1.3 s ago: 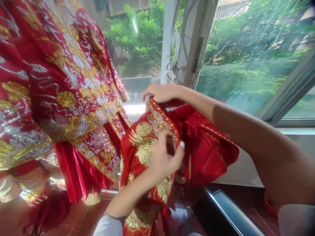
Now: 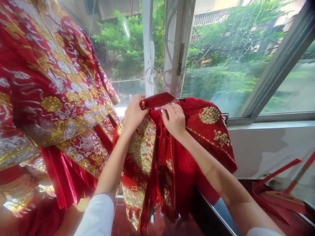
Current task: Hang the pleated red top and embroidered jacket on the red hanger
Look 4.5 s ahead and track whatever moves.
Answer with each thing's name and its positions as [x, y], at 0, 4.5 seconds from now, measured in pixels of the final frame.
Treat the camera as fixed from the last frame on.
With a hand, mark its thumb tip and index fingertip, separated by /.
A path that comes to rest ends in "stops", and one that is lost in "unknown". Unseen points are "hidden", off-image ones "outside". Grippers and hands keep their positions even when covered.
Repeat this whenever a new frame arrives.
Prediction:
pleated red top: [185, 151] [157, 169]
left hand: [146, 110]/[148, 98] [169, 84]/[170, 88]
right hand: [164, 110]/[160, 111] [206, 90]/[210, 93]

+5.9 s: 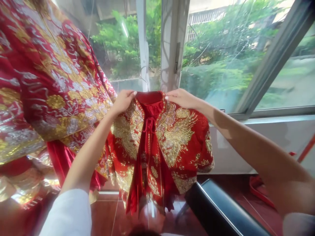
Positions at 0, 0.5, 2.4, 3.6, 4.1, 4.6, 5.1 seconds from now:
gold-embroidered red jacket: [165, 139] [160, 139] [154, 135] [165, 138] [161, 137] [161, 137] [154, 138]
left hand: [137, 93]/[133, 101] [118, 116]/[116, 119] [157, 163]/[162, 168] [128, 119]/[121, 114] [121, 115]/[119, 122] unknown
right hand: [164, 99]/[173, 104] [182, 111]/[175, 111] [143, 147]/[142, 147] [182, 107]/[181, 102] [167, 100]/[171, 103] [174, 105]/[165, 94] [157, 91]/[160, 96]

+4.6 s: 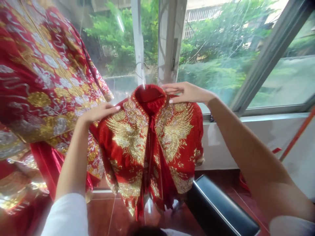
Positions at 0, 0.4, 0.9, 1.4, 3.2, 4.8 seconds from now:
gold-embroidered red jacket: [155, 136] [148, 137] [151, 138] [153, 135] [150, 130] [149, 131]
right hand: [168, 103]/[160, 92] [151, 88]/[154, 94] [171, 106]/[165, 100] [161, 160]/[166, 152] [168, 189]/[171, 188] [154, 199]/[155, 201]

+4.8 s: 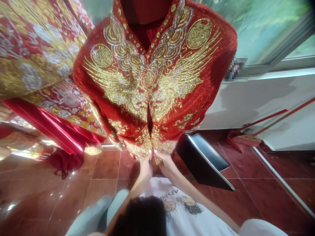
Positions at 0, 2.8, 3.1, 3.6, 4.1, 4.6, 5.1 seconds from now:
gold-embroidered red jacket: [150, 88] hidden [147, 100] [150, 100] [151, 101] [152, 102] [154, 97]

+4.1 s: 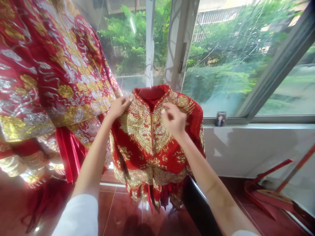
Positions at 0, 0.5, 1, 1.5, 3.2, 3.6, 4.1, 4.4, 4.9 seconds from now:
gold-embroidered red jacket: [154, 138] [154, 138] [156, 135] [160, 142] hidden hidden [202, 204] [199, 202] [200, 205]
pleated red top: [155, 195] [155, 195] [155, 195] [155, 195] [157, 151] [151, 146] [150, 145] [153, 142] [150, 146]
left hand: [132, 100]/[126, 106] [132, 100]/[126, 106] [133, 100]/[129, 105] [129, 112]/[118, 102] [118, 122]/[117, 119] [113, 121]/[110, 115] [116, 127]/[110, 123] [149, 130]/[148, 127] [134, 165]/[139, 164]
right hand: [165, 110]/[163, 104] [151, 115]/[153, 112] [156, 177]/[162, 177] [189, 128]/[204, 116] unknown

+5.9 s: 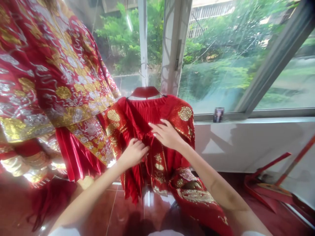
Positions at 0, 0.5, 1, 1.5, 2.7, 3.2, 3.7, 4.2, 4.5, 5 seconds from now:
pleated red top: [150, 144] [150, 148] [149, 150] [149, 149] [148, 146] [150, 147] [149, 158] [147, 169] [150, 157] [148, 149]
left hand: [146, 152]/[149, 150] [152, 148]/[153, 145] [141, 136]/[143, 139] [142, 138]/[147, 141] [112, 113]/[115, 111] [104, 106]/[103, 106] [111, 128]/[111, 128] unknown
right hand: [154, 133]/[148, 124] [152, 144]/[149, 144] [148, 138]/[146, 142] [148, 143]/[148, 148] [184, 107]/[183, 103] [193, 98]/[191, 97] [185, 123]/[185, 123] [178, 131]/[177, 131] [176, 109]/[173, 106] [178, 96]/[175, 100]

